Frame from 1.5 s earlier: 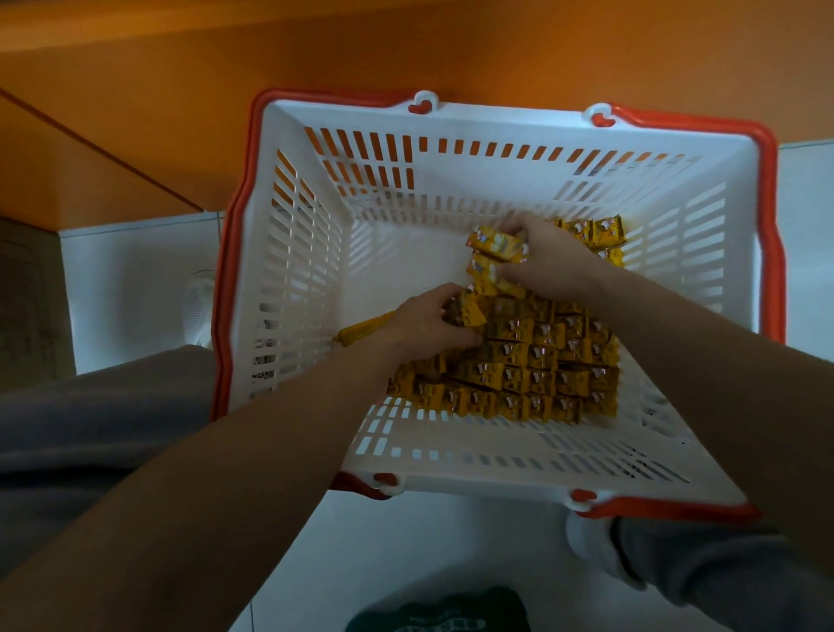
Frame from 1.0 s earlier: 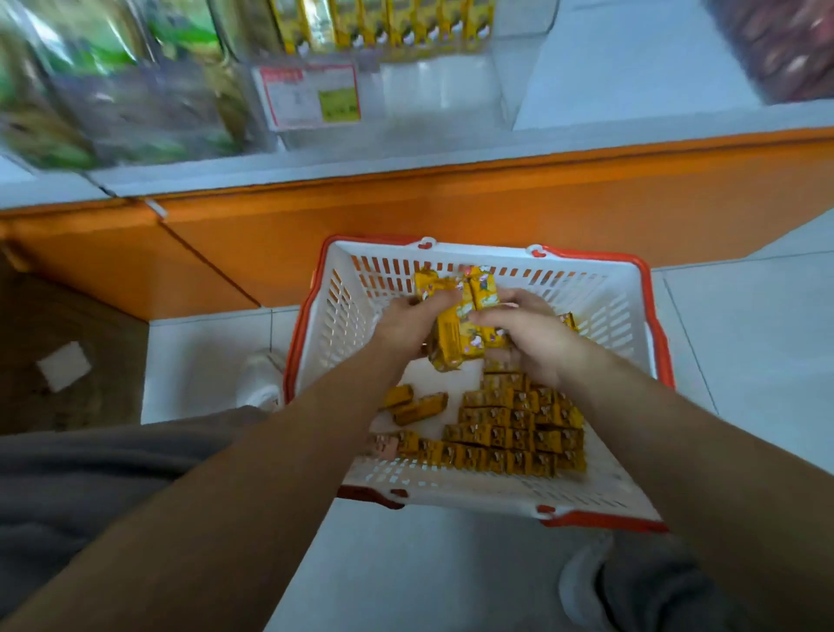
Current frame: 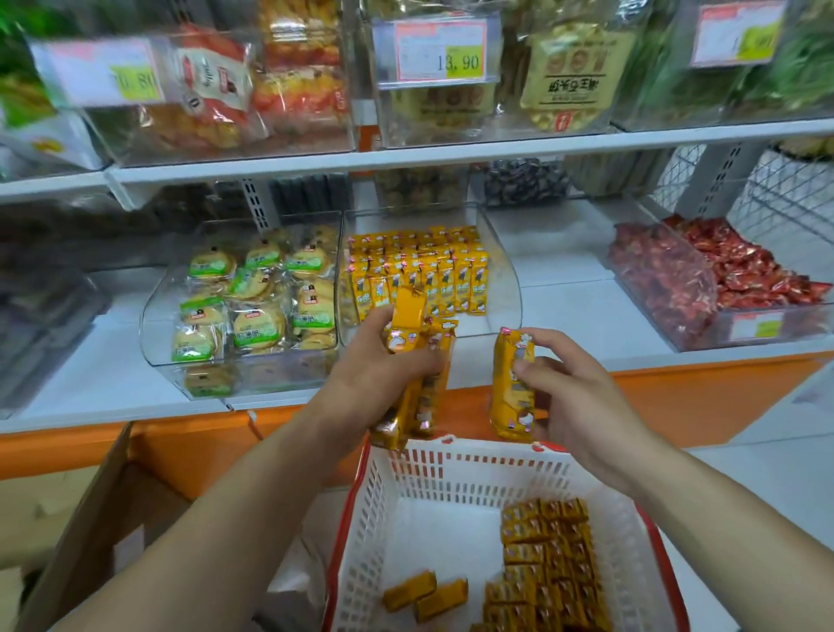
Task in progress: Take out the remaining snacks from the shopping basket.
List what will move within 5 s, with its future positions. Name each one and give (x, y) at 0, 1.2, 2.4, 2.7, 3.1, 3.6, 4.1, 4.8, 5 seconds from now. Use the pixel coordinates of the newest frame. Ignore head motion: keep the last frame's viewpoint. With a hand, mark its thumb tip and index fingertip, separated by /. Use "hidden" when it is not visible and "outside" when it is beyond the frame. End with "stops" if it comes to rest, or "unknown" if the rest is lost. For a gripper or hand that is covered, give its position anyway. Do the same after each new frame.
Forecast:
yellow snack packet: (512, 384) (359, 304) stops
yellow snack packet: (437, 371) (315, 332) (385, 306) (381, 303) stops
yellow snack packet: (397, 410) (286, 364) (303, 361) (307, 361) (311, 359) (339, 354) (384, 337) (360, 294) (370, 286)
yellow snack packet: (407, 326) (277, 293) (300, 291) (302, 289) (305, 292) (328, 292) (348, 292) (327, 286) (320, 286)
left hand: (446, 353)/(431, 316) (311, 307)/(296, 284) (331, 306)/(315, 281) (331, 307)/(318, 279) (339, 305)/(318, 283) (372, 285)/(331, 276) (379, 305)/(374, 297) (344, 295)/(344, 289) (339, 296)/(337, 287)
right hand: (508, 367)/(504, 343) (345, 291)/(346, 275) (386, 315)/(383, 280) (381, 307)/(378, 274) (375, 310)/(382, 265) (320, 372)/(339, 329) (370, 350)/(398, 278) (357, 303)/(379, 297) (367, 299)/(367, 245)

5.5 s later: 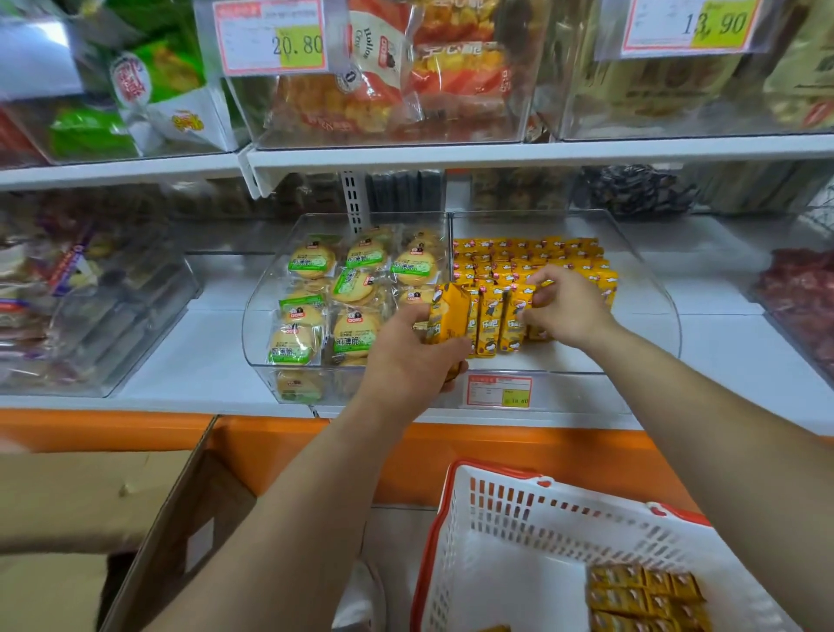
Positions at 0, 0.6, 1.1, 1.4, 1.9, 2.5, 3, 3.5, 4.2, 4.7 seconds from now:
yellow snack packet: (450, 321) (492, 336) (530, 365) (531, 356) (531, 321) stops
yellow snack packet: hidden hidden hidden hidden hidden hidden hidden hidden (605, 606) (591, 585)
yellow snack packet: outside outside outside outside outside outside outside outside (534, 624) (557, 591)
yellow snack packet: outside outside outside outside outside outside outside outside outside (538, 631)
left hand: (471, 335)/(455, 314) (510, 363)/(482, 312) (543, 366)/(512, 332) (543, 362)/(529, 325) (481, 367)/(448, 342) (482, 341)/(454, 312) (564, 558)/(549, 536) outside/(507, 609) (545, 629)/(514, 596) (571, 596)/(545, 581)
right hand: (515, 317)/(526, 289) (526, 303)/(517, 295) (548, 375)/(555, 379) (527, 332)/(523, 302) (532, 308)/(533, 288) (566, 330)/(574, 315) (656, 559)/(662, 565) (609, 604)/(602, 560) (610, 615)/(614, 570) (595, 572)/(605, 566)

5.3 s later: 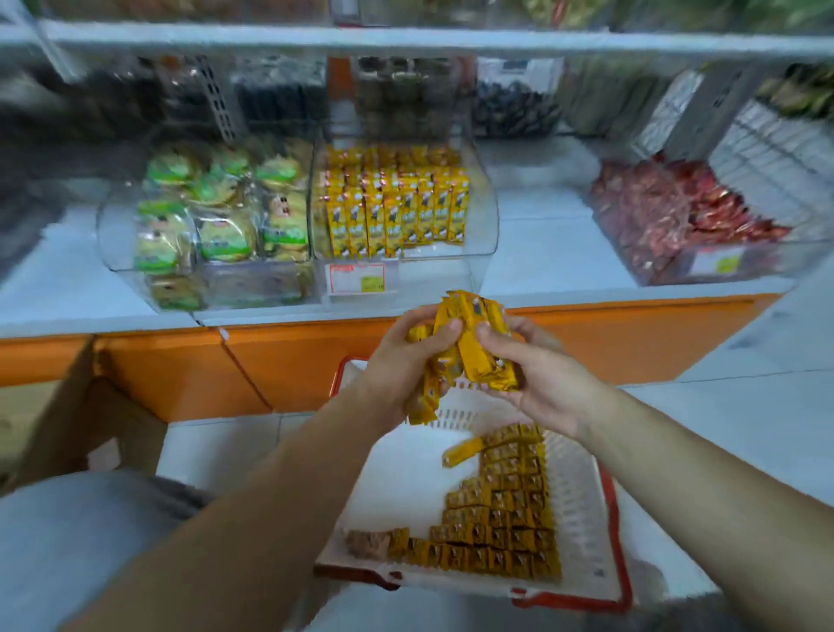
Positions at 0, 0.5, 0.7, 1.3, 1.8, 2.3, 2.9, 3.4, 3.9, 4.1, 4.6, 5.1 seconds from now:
yellow snack packet: (498, 341) (513, 308) (509, 297) (481, 292) (454, 212) (413, 216) stops
yellow snack packet: (472, 339) (481, 314) (476, 306) (437, 283) (351, 236) (335, 239) (362, 251) (439, 256) (468, 227) (449, 192) (434, 220) (435, 214)
yellow snack packet: (446, 341) (444, 290) (446, 280) hidden hidden hidden hidden (407, 246) (381, 244) (366, 238) (366, 235) (388, 238)
yellow snack packet: (422, 382) (412, 327) (413, 312) (399, 303) (309, 237) (292, 230) (318, 244) (377, 270) (351, 252) (335, 245) (333, 245) (359, 260)
left hand: (461, 325)/(449, 314) (489, 269)/(449, 245) (493, 271)/(450, 239) (464, 258)/(436, 225) (385, 210)/(349, 170) (357, 219)/(326, 182) (389, 221)/(358, 196) (439, 201)/(411, 203) (395, 230)/(379, 195) (379, 221)/(363, 187) (377, 220)/(360, 185) (390, 236)/(375, 194)
right hand: (479, 333)/(483, 324) (458, 311)/(491, 276) (457, 307)/(493, 266) (452, 291)/(466, 263) (449, 203)/(467, 166) (412, 219)/(420, 192) (399, 252)/(396, 232) (435, 288)/(429, 236) (459, 240)/(479, 189) (442, 187)/(453, 156) (435, 209)/(428, 194) (430, 221)/(424, 198)

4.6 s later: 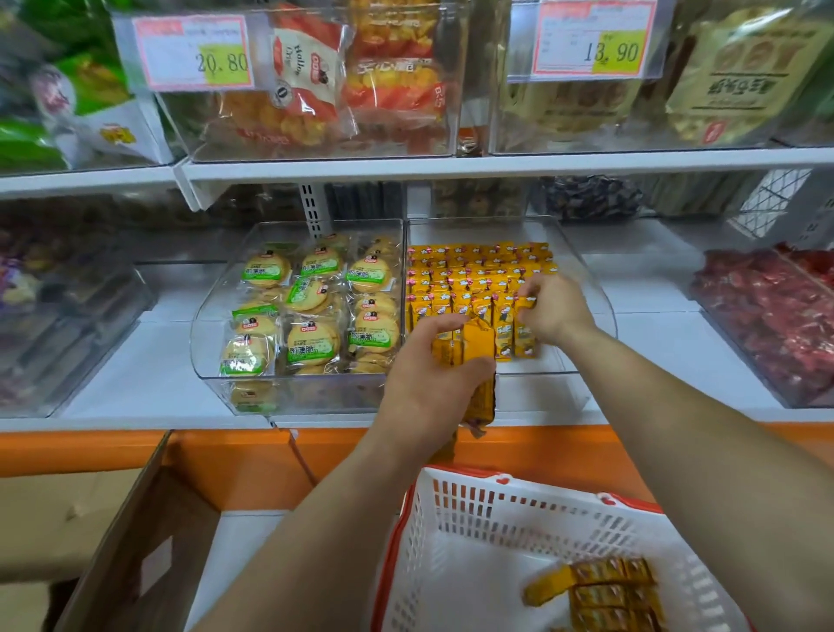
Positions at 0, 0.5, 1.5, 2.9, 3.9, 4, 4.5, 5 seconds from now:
yellow snack packet: (478, 370) (502, 373) (587, 424) (557, 326) stops
yellow snack packet: (446, 387) (469, 403) (483, 392) (476, 395) (613, 366) (611, 367) (613, 368) (548, 302)
left hand: (488, 350)/(470, 311) (504, 370)/(485, 319) (536, 362)/(519, 339) (501, 335)/(492, 333) (638, 400)/(608, 360) (635, 399)/(612, 366) (546, 317)/(541, 297) (525, 324)/(512, 289)
right hand: (527, 315)/(519, 298) (550, 353)/(542, 326) (570, 403)/(584, 407) (562, 315)/(559, 289) (665, 370)/(669, 322) (663, 362)/(649, 334) (642, 354)/(646, 318) (561, 297)/(546, 274)

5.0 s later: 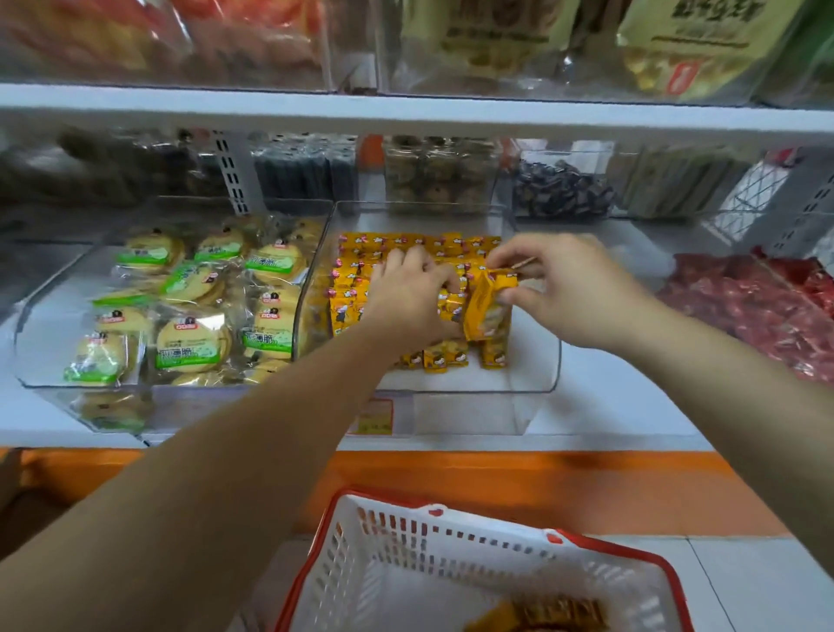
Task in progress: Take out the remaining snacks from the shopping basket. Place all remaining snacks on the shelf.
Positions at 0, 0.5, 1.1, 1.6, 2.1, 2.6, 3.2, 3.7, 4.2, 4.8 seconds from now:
yellow snack packet: (487, 304) (475, 322) (474, 322) (485, 339) stops
yellow snack packet: hidden hidden hidden hidden outside outside outside (541, 613) outside (603, 556)
yellow snack packet: hidden hidden hidden hidden outside outside outside outside (618, 623) (528, 511)
yellow snack packet: hidden hidden hidden hidden hidden hidden outside outside outside (474, 527)
yellow snack packet: hidden hidden hidden hidden hidden hidden outside outside (460, 518) (427, 438)
left hand: (466, 329)/(453, 288) (463, 327)/(445, 282) (477, 311)/(456, 262) (472, 619)/(463, 583) outside outside outside outside (547, 566)/(527, 564) (495, 448)/(488, 450)
right hand: (499, 298)/(481, 269) (475, 307)/(476, 290) (474, 294)/(477, 280) (577, 610)/(574, 603) outside outside outside outside/(526, 616) outside (499, 595)/(523, 514)

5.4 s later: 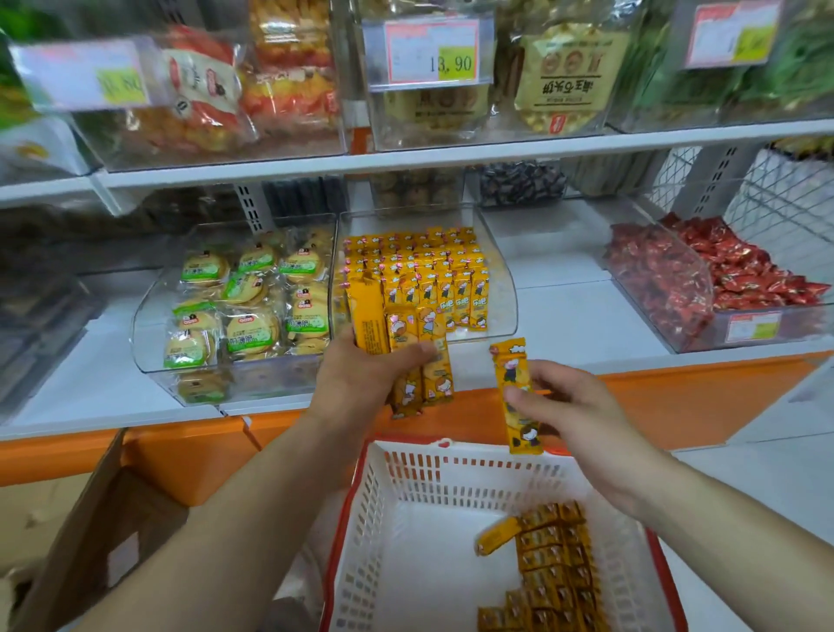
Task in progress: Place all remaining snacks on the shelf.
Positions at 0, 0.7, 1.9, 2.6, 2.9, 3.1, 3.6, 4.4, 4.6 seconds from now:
yellow snack packet: (517, 396) (360, 311) (332, 312) stops
yellow snack packet: (435, 356) (307, 314) (381, 309) hidden hidden hidden hidden hidden (365, 318)
yellow snack packet: (404, 364) (277, 326) (305, 320) (324, 333) (391, 353) (413, 356) (415, 334) (456, 310) (411, 296)
yellow snack packet: (369, 319) (236, 289) (268, 286) (288, 290) (355, 304) (371, 303) (355, 292) (353, 298) (302, 295)
left hand: (434, 343)/(412, 330) (297, 308)/(285, 298) (322, 296)/(309, 297) (337, 302)/(323, 303) (400, 318)/(401, 321) (420, 314)/(424, 317) (404, 295)/(410, 298) (368, 305)/(368, 321) (314, 299)/(317, 309)
right hand: (505, 388)/(496, 372) (355, 310)/(359, 283) (384, 298)/(382, 277) (392, 327)/(386, 310) (435, 368)/(428, 338) (404, 371)/(413, 333) (426, 357)/(432, 341) (461, 295)/(470, 270) (407, 283)/(413, 261)

